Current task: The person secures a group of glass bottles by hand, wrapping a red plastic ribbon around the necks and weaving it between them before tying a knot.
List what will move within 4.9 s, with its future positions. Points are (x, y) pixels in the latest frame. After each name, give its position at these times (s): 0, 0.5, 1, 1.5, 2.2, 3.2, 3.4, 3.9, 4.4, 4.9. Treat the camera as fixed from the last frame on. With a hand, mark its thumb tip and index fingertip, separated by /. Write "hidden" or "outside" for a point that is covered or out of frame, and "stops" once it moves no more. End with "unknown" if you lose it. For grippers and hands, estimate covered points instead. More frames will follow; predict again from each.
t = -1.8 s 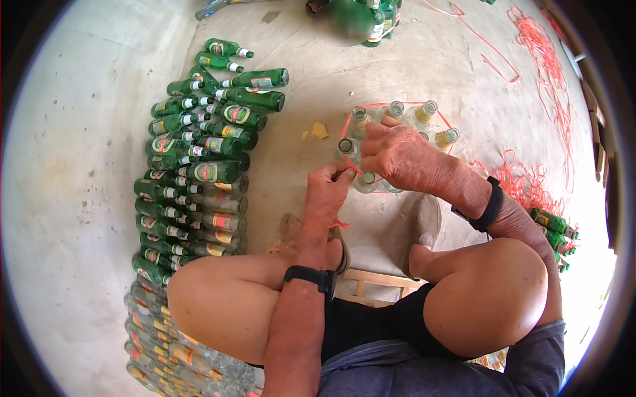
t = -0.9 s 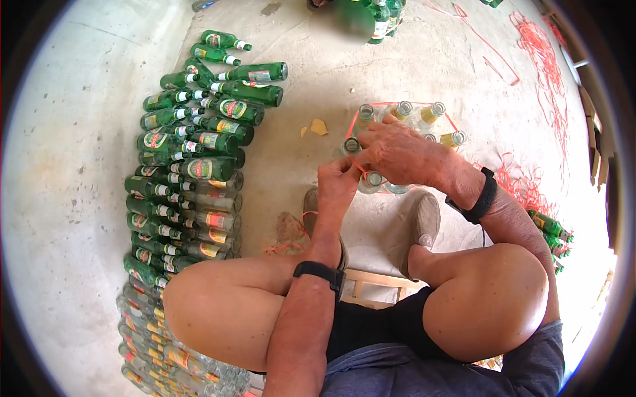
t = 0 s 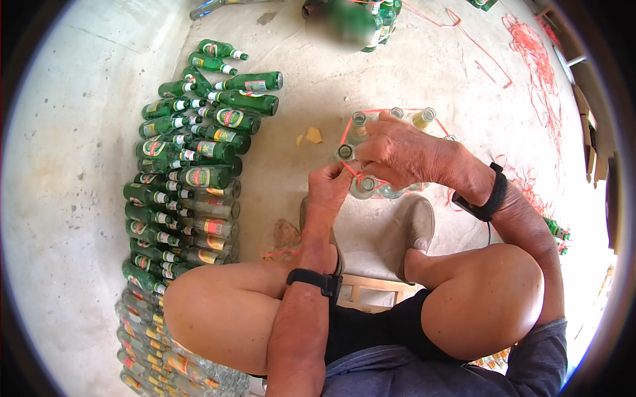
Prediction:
bundle of clear glass bottles: (394, 152) (394, 152) (394, 152) (394, 152) (392, 153) (395, 156) (396, 156) (394, 157) (399, 162) (413, 163)
red plastic ribbon: (356, 174) (362, 173) (363, 170) (362, 169) (358, 171) (351, 167) (351, 169) (353, 177) (379, 197) (394, 199)
left hand: (355, 160)/(357, 172) (355, 164)/(359, 174) (355, 167)/(361, 174) (356, 170)/(358, 171) (342, 177)/(343, 179) (324, 174)/(323, 172) (324, 174)/(324, 172) (327, 183)/(327, 182) (356, 216)/(357, 215) (380, 200)/(378, 204)
right hand: (368, 169)/(380, 165) (394, 146)/(398, 145) (383, 138)/(390, 137) (384, 129)/(387, 132) (385, 161)/(376, 146) (385, 171)/(377, 146) (398, 197)/(391, 169) (406, 191)/(404, 192) (424, 188)/(428, 192) (423, 207)/(428, 199)

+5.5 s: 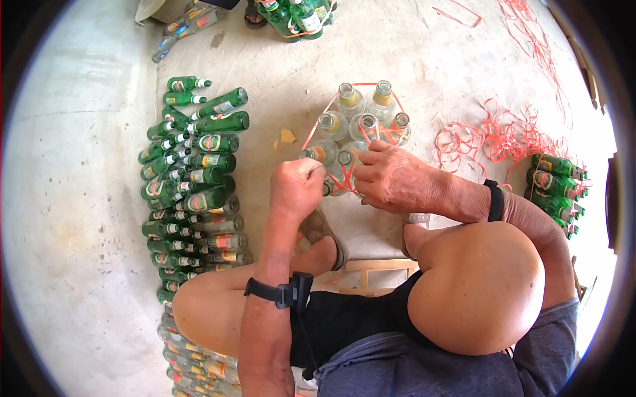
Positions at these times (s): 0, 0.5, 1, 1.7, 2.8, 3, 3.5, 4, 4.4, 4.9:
bundle of clear glass bottles: (358, 139) (355, 141) (353, 141) (347, 141) stops
red plastic ribbon: (344, 183) (342, 183) (341, 184) (324, 179) (317, 176) (317, 178) (322, 175) stops
left hand: (321, 170)/(321, 173) (313, 177)/(312, 177) (309, 183)/(306, 185) (315, 178)/(317, 174) (327, 168)/(328, 166) (328, 166)/(328, 162) (326, 168)/(326, 162) (328, 167)/(328, 165) (318, 168)/(317, 170) (308, 173)/(306, 179)
right hand: (372, 199)/(373, 189) (372, 197)/(375, 189) (372, 198)/(373, 187) (345, 184)/(348, 174) (324, 174)/(324, 171) (317, 169)/(330, 164) (343, 155)/(357, 154) (342, 144)/(346, 145) (349, 142)/(352, 144) (348, 164)/(338, 151)

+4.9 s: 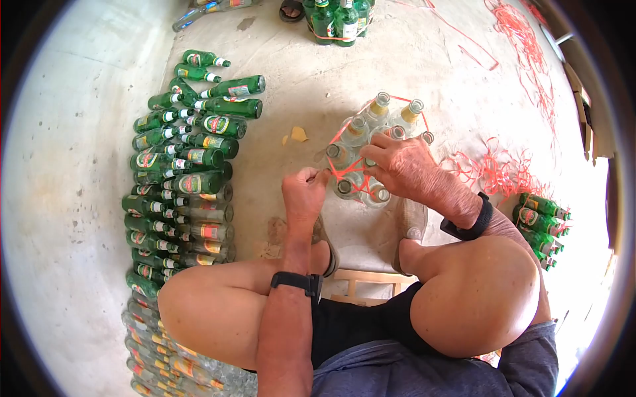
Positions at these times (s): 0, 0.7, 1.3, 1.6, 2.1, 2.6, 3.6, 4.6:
bundle of clear glass bottles: (378, 149) (379, 140) (381, 145) (386, 145) (388, 151) (393, 151) stops
red plastic ribbon: (344, 173) (337, 140) (341, 183) (356, 189) (354, 190) (368, 190) (359, 184) (358, 179)
left hand: (327, 172)/(322, 178) (325, 176)/(323, 180) (330, 183)/(325, 188) (346, 194)/(340, 200) (338, 192)/(334, 198) (358, 185)/(355, 190) (354, 161)/(349, 163) (342, 158)/(334, 160)
right hand: (375, 170)/(369, 155) (350, 202)/(328, 173) (367, 198)/(350, 193) (389, 198)/(373, 197) (386, 207)/(369, 202) (386, 207)/(367, 205) (383, 219)/(365, 202) (385, 220)/(365, 200)

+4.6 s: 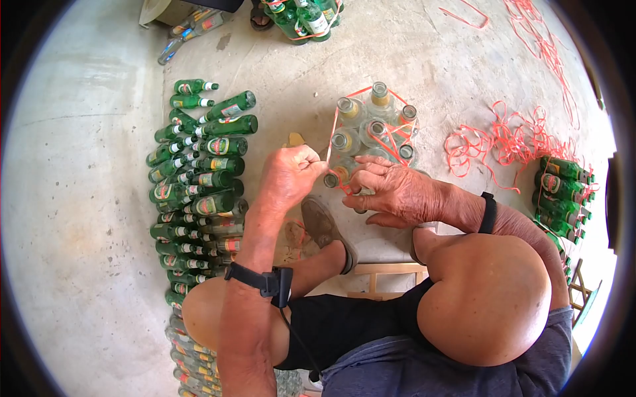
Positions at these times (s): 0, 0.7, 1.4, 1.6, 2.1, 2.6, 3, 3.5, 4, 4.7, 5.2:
red plastic ribbon: (343, 183) (334, 173) (332, 169) (332, 170) (331, 168) (331, 167) (332, 164) (331, 170) (335, 171) (336, 169) (337, 164)
left hand: (323, 166)/(315, 169) (323, 169)/(315, 173) (323, 168)/(319, 172) (322, 169)/(321, 173) (322, 168)/(324, 171) (325, 166)/(326, 172) (326, 165)/(328, 169) (322, 175)/(325, 177) (326, 170)/(327, 168) (335, 156)/(335, 159) (344, 151)/(342, 155)
right hand: (377, 220)/(349, 204) (362, 218)/(344, 192) (353, 198)/(347, 190) (352, 194)/(347, 189) (349, 190)/(347, 188) (358, 196)/(343, 195) (359, 197)/(342, 197) (365, 193)/(342, 191) (360, 178)/(344, 170) (351, 169)/(332, 166) (349, 171)/(349, 168)

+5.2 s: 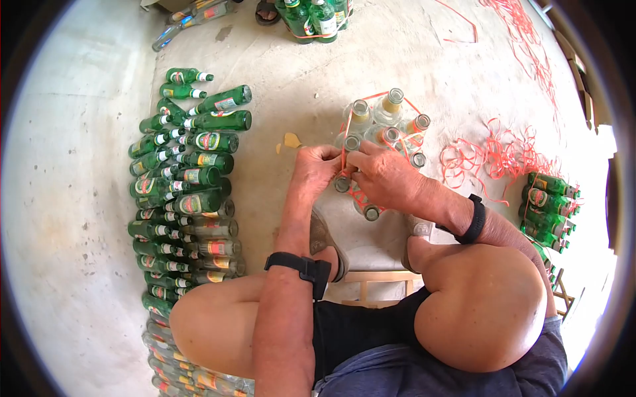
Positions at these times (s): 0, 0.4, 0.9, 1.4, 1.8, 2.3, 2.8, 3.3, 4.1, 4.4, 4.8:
red plastic ribbon: (345, 168) (349, 173) (353, 174) (358, 174) (358, 173) (357, 173) (355, 171) (352, 171) (350, 173) (347, 173) (346, 168)
left hand: (352, 154)/(348, 159) (352, 156)/(348, 161) (347, 155)/(342, 169) (348, 155)/(343, 167) (345, 155)/(343, 168) (344, 154)/(345, 165) (333, 150)/(335, 153) (323, 148)/(320, 147) (325, 164)/(314, 174) (321, 161)/(313, 167) (326, 142)/(313, 150)
right hand: (358, 175)/(358, 172) (364, 180)/(367, 174) (368, 166)/(382, 169) (389, 170)/(398, 176) (394, 166)/(399, 173) (399, 169)/(395, 170) (398, 168)/(395, 169) (398, 172)/(391, 169) (383, 184)/(376, 168) (381, 186)/(379, 171) (381, 186)/(381, 174)

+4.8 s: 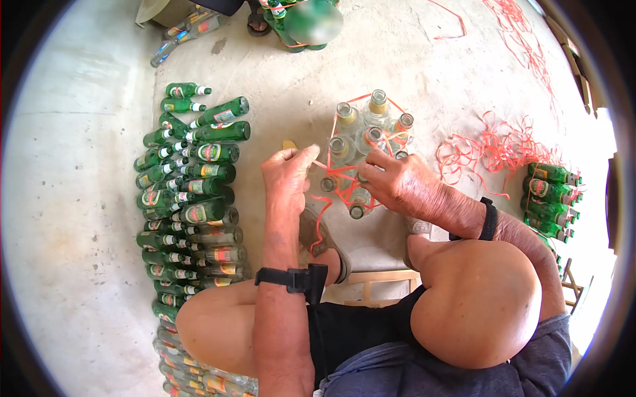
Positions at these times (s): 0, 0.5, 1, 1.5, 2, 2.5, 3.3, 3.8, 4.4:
bundle of clear glass bottles: (368, 152) (368, 152) (374, 152) (379, 152) (378, 153) (375, 153) (364, 167) (369, 163) (366, 160)
red plastic ribbon: (337, 172) (339, 170) (367, 179) (372, 188) (372, 189) (375, 191) (398, 178) (380, 183) (374, 189)
left hand: (316, 148)/(305, 156) (331, 136)/(324, 150) (362, 149)/(351, 168) (363, 154)/(352, 171) (367, 162)/(355, 175) (369, 173)/(364, 188) (395, 174)/(393, 187) (369, 169)/(367, 178) (361, 174)/(353, 182)
right hand: (371, 187)/(370, 175) (373, 184)/(368, 174) (375, 186)/(376, 178) (403, 188)/(412, 151) (400, 172)/(410, 147) (410, 157)/(405, 147) (380, 142)/(350, 130) (405, 205)/(402, 191) (403, 205)/(402, 192)

